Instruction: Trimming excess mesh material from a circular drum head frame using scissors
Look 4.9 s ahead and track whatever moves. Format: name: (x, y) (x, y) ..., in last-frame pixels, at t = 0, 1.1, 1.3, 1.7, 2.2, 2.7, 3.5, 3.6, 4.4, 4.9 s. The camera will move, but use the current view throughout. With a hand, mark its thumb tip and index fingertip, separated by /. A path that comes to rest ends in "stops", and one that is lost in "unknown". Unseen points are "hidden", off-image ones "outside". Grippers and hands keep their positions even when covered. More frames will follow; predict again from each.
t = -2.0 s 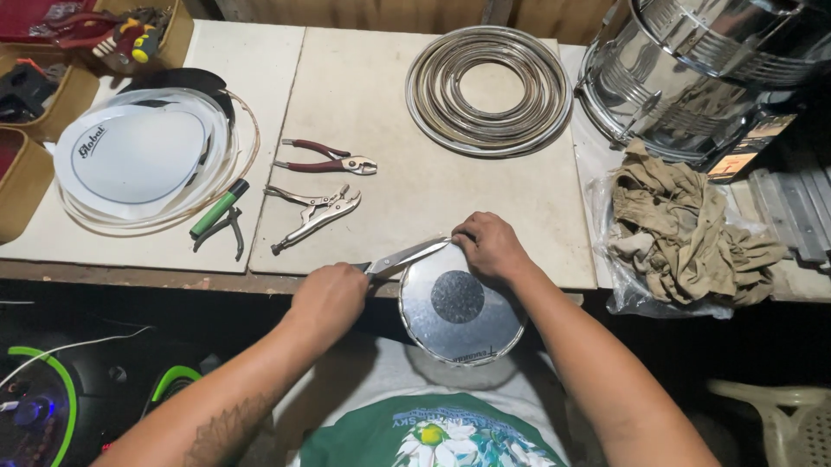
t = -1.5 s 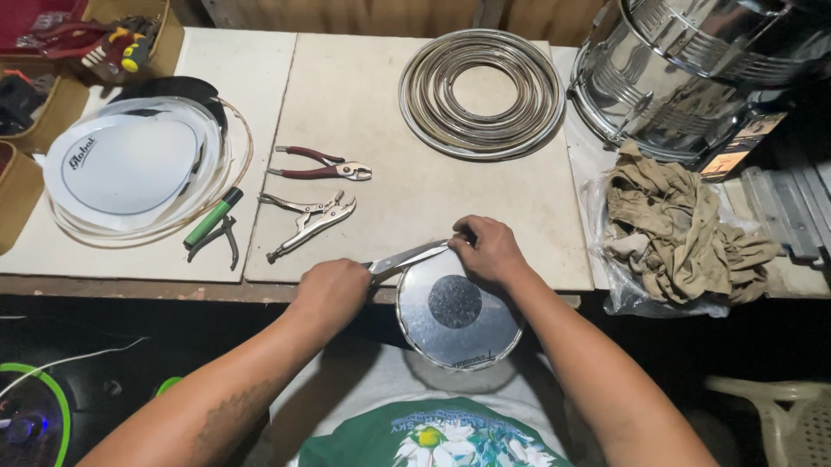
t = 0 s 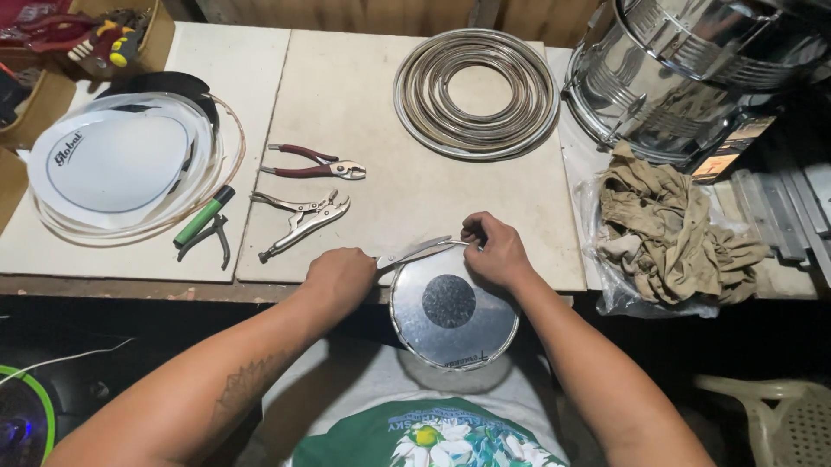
clear drum head with black center dot: (452, 305) (451, 305) (450, 307) (451, 307) (422, 260) (430, 238) (432, 244) (433, 245) (438, 244) (443, 247)
large black-handled scissors: (390, 263) (386, 262) (383, 264) (323, 270) (343, 306) (402, 310) (408, 332) stops
left hand: (357, 272)/(354, 282) (356, 271)/(357, 278) (350, 276)/(352, 282) (309, 318)/(300, 308) (367, 344)/(348, 350) (401, 361)/(374, 358) (406, 380)/(384, 379) (407, 380)/(386, 377) (399, 381)/(379, 379) (412, 385)/(383, 381)
right hand: (473, 245)/(465, 228) (463, 244)/(460, 233) (460, 247)/(455, 240) (453, 248)/(449, 239) (467, 220)/(471, 224) (463, 282)/(476, 244) (448, 309)/(465, 268) (448, 310)/(464, 269) (452, 305)/(473, 266) (449, 314)/(465, 284)

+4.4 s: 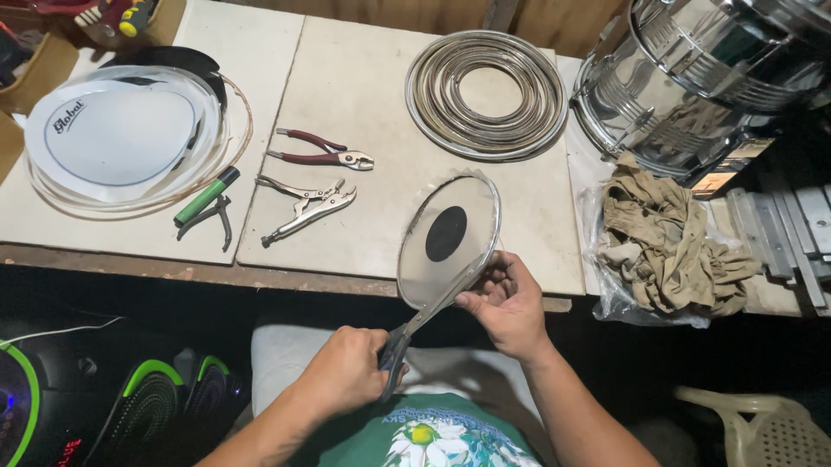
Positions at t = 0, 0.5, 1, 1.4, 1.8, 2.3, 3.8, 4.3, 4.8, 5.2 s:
clear drum head with black center dot: (447, 237) (452, 241) (456, 248) (449, 266) (438, 274) (442, 271) (444, 275) (447, 267) (445, 273) (443, 276)
large black-handled scissors: (413, 326) (415, 328) (404, 333) (391, 340) (397, 339) (393, 337) (382, 337) (380, 332) (374, 326) (385, 334)
left hand: (399, 372)/(379, 369) (412, 376)/(383, 371) (366, 372)/(360, 368) (371, 389)/(346, 380) (382, 403)/(359, 372) (350, 374)/(346, 373) (348, 369)/(330, 370) (346, 367)/(327, 373) (355, 378)/(326, 366) (370, 385)/(330, 369)
right hand: (458, 299)/(480, 262) (454, 307)/(472, 279) (498, 286)/(514, 241) (498, 271)/(507, 267) (487, 281)/(503, 267) (488, 290)/(511, 260) (486, 268)/(513, 270) (491, 268)/(514, 267) (492, 268)/(513, 270) (490, 272)/(511, 274)

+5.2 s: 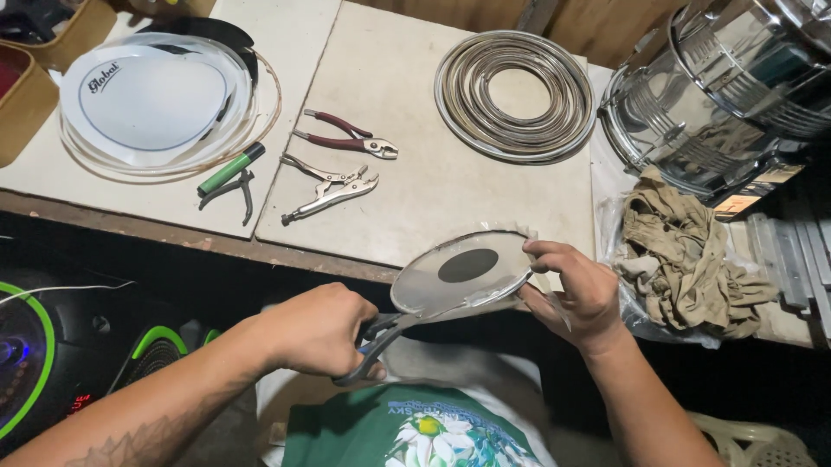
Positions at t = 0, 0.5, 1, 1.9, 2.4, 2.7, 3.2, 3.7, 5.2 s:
large black-handled scissors: (404, 322) (406, 324) (406, 321) (399, 323) (395, 322) (389, 326) (388, 324) (385, 323) (399, 326)
left hand: (385, 370)/(347, 350) (383, 363)/(354, 351) (373, 356)/(354, 348) (359, 352)/(339, 355) (342, 350)/(336, 352) (332, 349)/(328, 349) (351, 355)/(335, 353) (345, 353)/(329, 353) (341, 354)/(338, 352)

